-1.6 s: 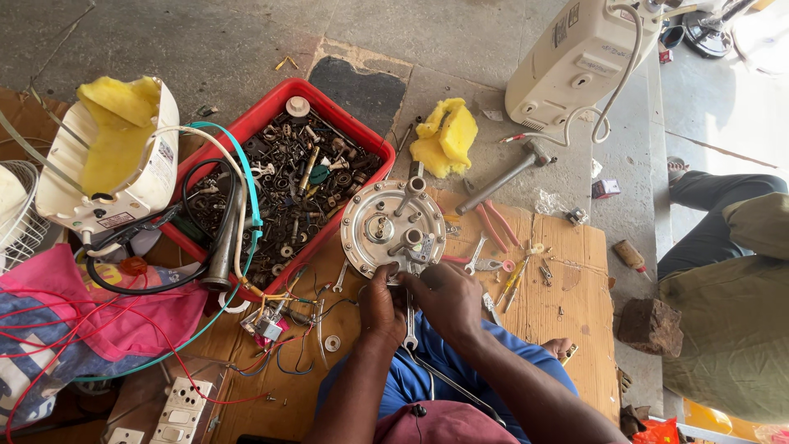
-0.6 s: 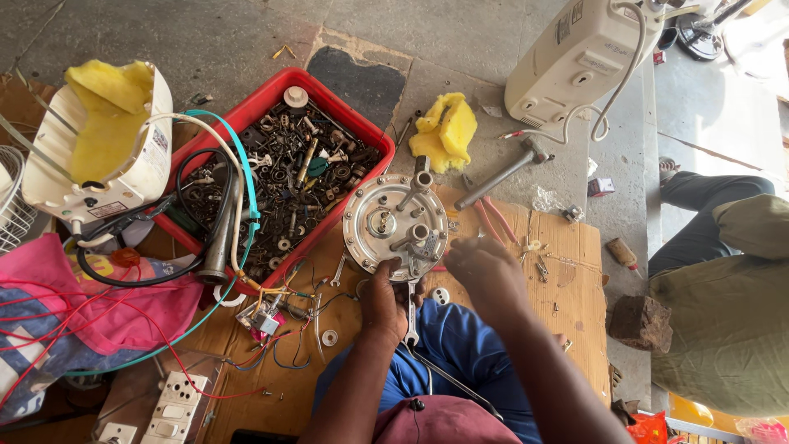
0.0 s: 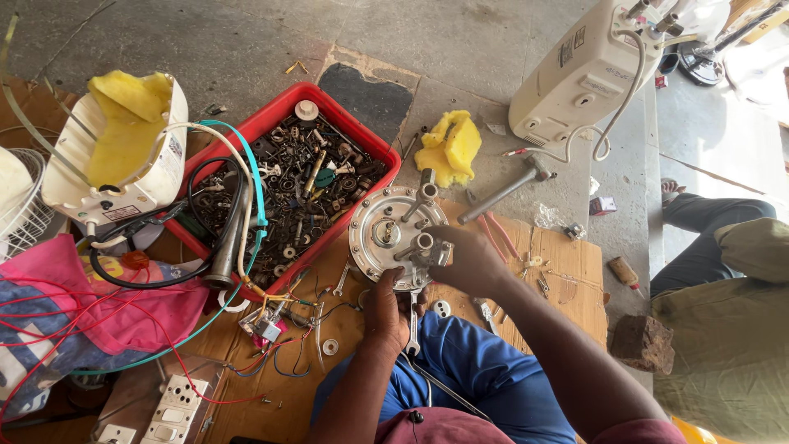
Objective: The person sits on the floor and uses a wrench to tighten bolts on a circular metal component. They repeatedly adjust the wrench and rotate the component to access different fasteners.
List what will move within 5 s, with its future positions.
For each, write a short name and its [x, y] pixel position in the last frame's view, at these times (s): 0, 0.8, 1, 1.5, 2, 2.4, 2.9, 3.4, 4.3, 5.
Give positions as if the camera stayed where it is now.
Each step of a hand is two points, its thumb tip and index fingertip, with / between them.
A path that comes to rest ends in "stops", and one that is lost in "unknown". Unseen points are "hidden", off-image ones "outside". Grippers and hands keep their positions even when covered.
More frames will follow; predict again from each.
round metal flange plate with pipes: [398, 237] [400, 236] [399, 238] [394, 240] [387, 245] [386, 244] [384, 249] [372, 252] [387, 241] [393, 241]
short open-ended spanner: [413, 328] [414, 326] [412, 327] [408, 330] [400, 333] [400, 334] [400, 338] [395, 343] [403, 330] [410, 327]
long metal socket wrench: [454, 395] [454, 395] [454, 395] [454, 395] [454, 395] [454, 395] [454, 395] [454, 395] [484, 381] [492, 272]
left hand: [398, 269]/[411, 273] [398, 268]/[411, 272] [398, 269]/[414, 273] [393, 272]/[409, 276] [385, 277]/[400, 282] [384, 277]/[399, 282] [382, 280]/[398, 286] [372, 282]/[388, 290] [389, 266]/[407, 273] [402, 270]/[413, 272]
right hand: [431, 275]/[428, 228] [442, 291]/[439, 232] [461, 255]/[436, 224] [484, 288]/[478, 277] [438, 268]/[445, 258] [429, 263]/[442, 257] [505, 314]/[510, 313] [508, 326]/[507, 327] [463, 378]/[458, 373] [467, 280]/[460, 279]

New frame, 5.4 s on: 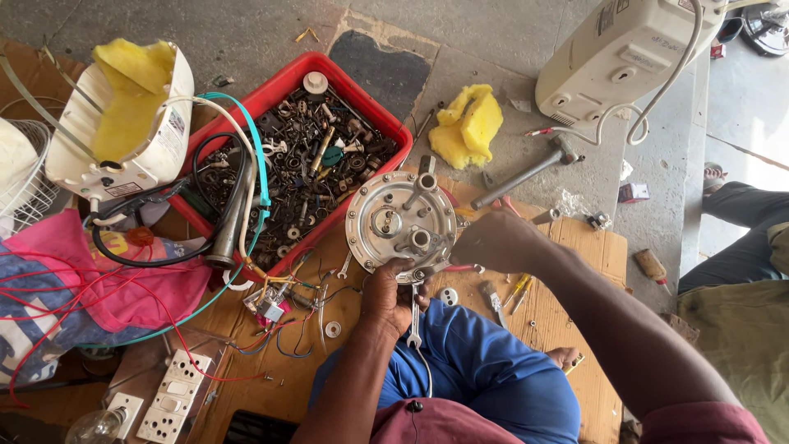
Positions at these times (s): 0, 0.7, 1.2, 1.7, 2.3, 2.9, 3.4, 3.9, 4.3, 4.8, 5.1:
short open-ended spanner: [414, 318] [394, 314] [379, 311] [387, 320] [386, 326] [412, 310] [418, 314] [396, 321] [396, 331] [397, 317] [398, 310]
long metal socket wrench: [487, 244] [434, 350] [494, 271] [476, 251] [470, 246] [421, 357] [511, 286] [482, 249] [482, 271] [475, 335] [454, 328]
left hand: [409, 259]/[416, 260] [420, 241]/[434, 248] [406, 257]/[416, 259] [408, 267]/[419, 272] [408, 269]/[416, 272] [414, 255]/[421, 250] [422, 250]/[432, 247] [410, 263]/[418, 268] [410, 273]/[412, 278] [408, 269]/[410, 272] [407, 243]/[417, 246]
right hand: [463, 254]/[456, 256] [424, 300]/[411, 314] [458, 269]/[456, 265] [457, 262]/[449, 268] [462, 268]/[454, 270] [427, 310]/[408, 337] [497, 275]/[482, 270] [472, 257]/[461, 260] [466, 287]/[469, 286] [462, 326]/[464, 342] [446, 305]/[443, 321]

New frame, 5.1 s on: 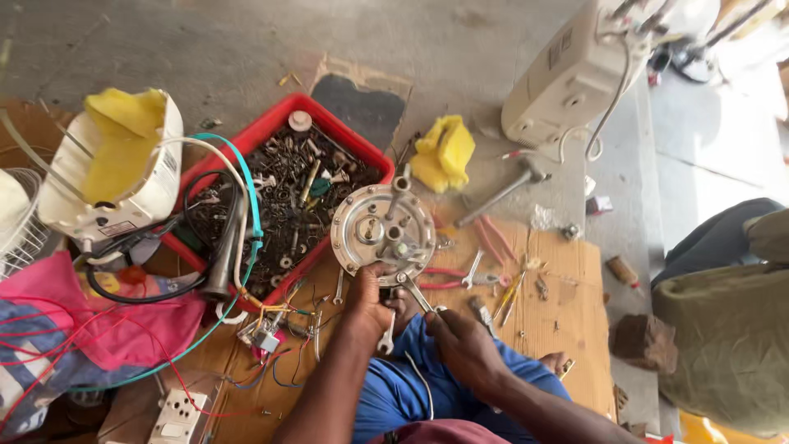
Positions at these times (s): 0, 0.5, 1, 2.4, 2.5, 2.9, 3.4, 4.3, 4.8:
round metal flange plate with pipes: [383, 234] [393, 241] [399, 246] [387, 241] [383, 239] [390, 244] [390, 247] [393, 262] [354, 251]
short open-ended spanner: [391, 327] [366, 326] [380, 334] [387, 336] [381, 332] [388, 336] [391, 337] [392, 364] [390, 355]
long metal socket wrench: [446, 335] [472, 282] [467, 273] [469, 310] [465, 308] [483, 291] [473, 283] [479, 301] [447, 313]
left hand: [395, 261]/[405, 264] [394, 272]/[396, 277] [395, 278]/[399, 283] [395, 267]/[404, 273] [388, 267]/[397, 273] [399, 272]/[409, 279] [395, 278]/[402, 280] [388, 302]/[395, 302] [364, 282]/[368, 275]
right hand: [436, 318]/[435, 334] [439, 287]/[459, 293] [439, 285]/[439, 279] [432, 301]/[462, 320] [431, 301]/[460, 318] [457, 296]/[472, 301] [444, 293]/[459, 292] [435, 314]/[466, 300] [411, 313]/[427, 319]

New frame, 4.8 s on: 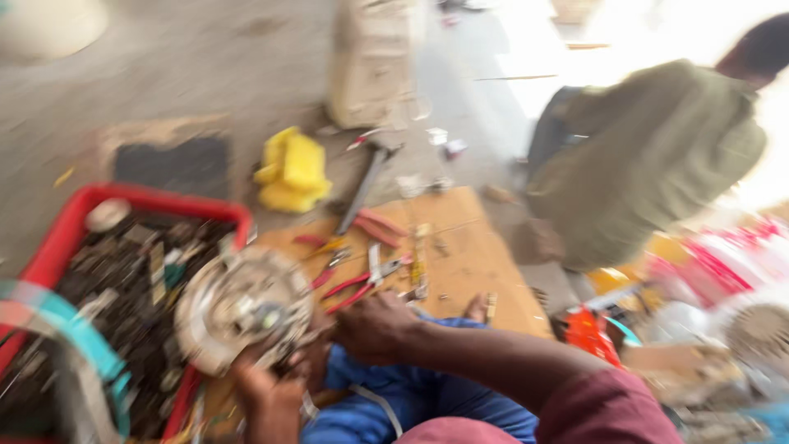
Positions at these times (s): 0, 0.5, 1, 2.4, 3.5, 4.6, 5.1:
round metal flange plate with pipes: [244, 311] [268, 306] [256, 297] [281, 297] [272, 294] [247, 292] [265, 294]
short open-ended spanner: [330, 392] [324, 385] [318, 379] [305, 398] hidden [272, 389] [290, 386]
long metal socket wrench: [364, 318] [388, 308] [376, 320] [360, 288] [368, 310] [366, 296] [330, 266]
left hand: [271, 336]/[274, 325] [286, 341]/[294, 337] [272, 317]/[283, 305] [292, 332]/[299, 333] [281, 322]/[297, 317] [259, 318]/[274, 313] [283, 356]/[288, 348]
right hand: [328, 341]/[349, 335] [357, 337]/[383, 322] [340, 334]/[346, 338] [327, 326]/[363, 306] [319, 334]/[359, 319] [318, 318]/[346, 307] [297, 267]/[314, 277]

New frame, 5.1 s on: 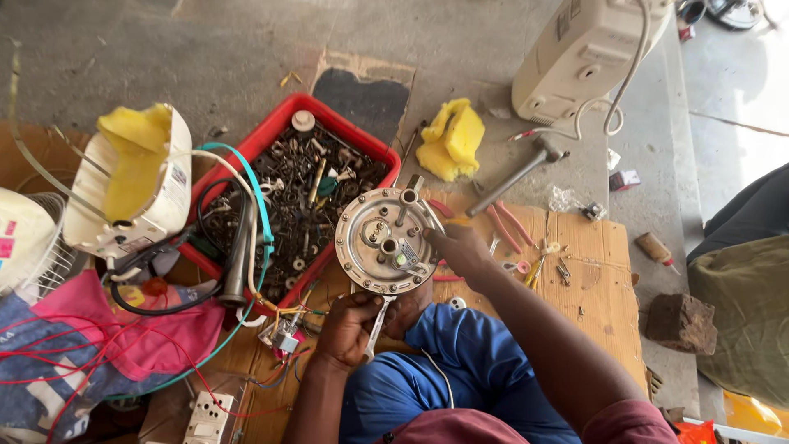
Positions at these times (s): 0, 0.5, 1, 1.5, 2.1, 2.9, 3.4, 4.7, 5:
short open-ended spanner: [377, 327] [399, 329] [387, 328] [389, 331] [370, 324] [383, 325] [381, 321] [389, 339] [392, 338]
long metal socket wrench: [454, 243] [441, 257] [439, 256] [440, 253] [439, 252] [435, 256] [436, 255] [481, 266] [504, 288]
left hand: [382, 300]/[389, 296] [398, 299]/[398, 294] [391, 294]/[392, 284] [394, 294]/[396, 286] [389, 300]/[393, 295] [366, 278]/[389, 285] [368, 266]/[384, 270] [393, 295]/[399, 285] [397, 297]/[404, 283]
right hand: [426, 230]/[434, 246] [414, 241]/[431, 258] [416, 240]/[432, 259] [420, 240]/[432, 257] [421, 242]/[433, 260] [417, 244]/[427, 261] [418, 244]/[429, 266] [469, 252]/[458, 253] [486, 291]/[479, 292]

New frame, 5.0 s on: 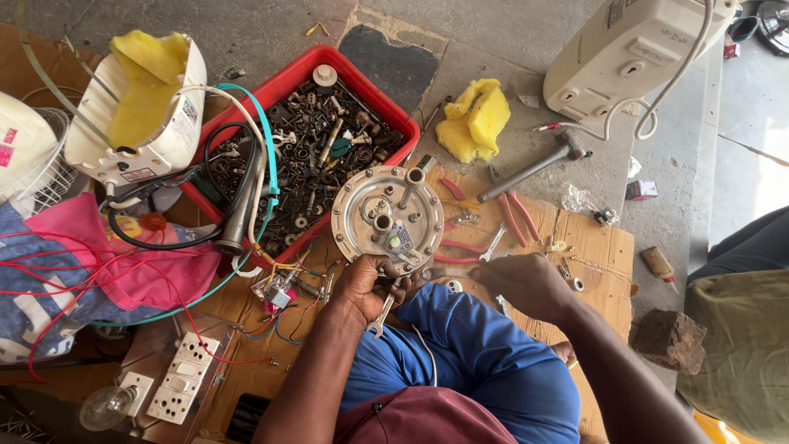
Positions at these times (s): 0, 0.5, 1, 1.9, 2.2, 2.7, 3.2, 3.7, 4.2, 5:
short open-ended spanner: [385, 310] [388, 312] [390, 311] [393, 315] [398, 304] [398, 307] [396, 315] [411, 302] [386, 308] [391, 318]
long metal socket wrench: [505, 276] [521, 247] [493, 259] [444, 333] [434, 341] [498, 261] [478, 228] [418, 339] [501, 276] [488, 265]
left hand: [396, 270]/[405, 258] [398, 273]/[412, 262] [401, 273]/[414, 262] [403, 273]/[409, 263] [404, 266]/[416, 256] [406, 270]/[418, 258] [405, 279]/[417, 263] [418, 260]/[419, 251] [399, 269]/[411, 259] [403, 281]/[415, 268]
right hand: [486, 277]/[479, 277] [493, 247]/[477, 239] [472, 264]/[463, 262] [435, 320]/[431, 326] [442, 331]/[433, 359] [469, 268]/[462, 264] [455, 241]/[456, 245] [430, 296]/[416, 316] [477, 278]/[467, 275] [467, 269]/[461, 270]

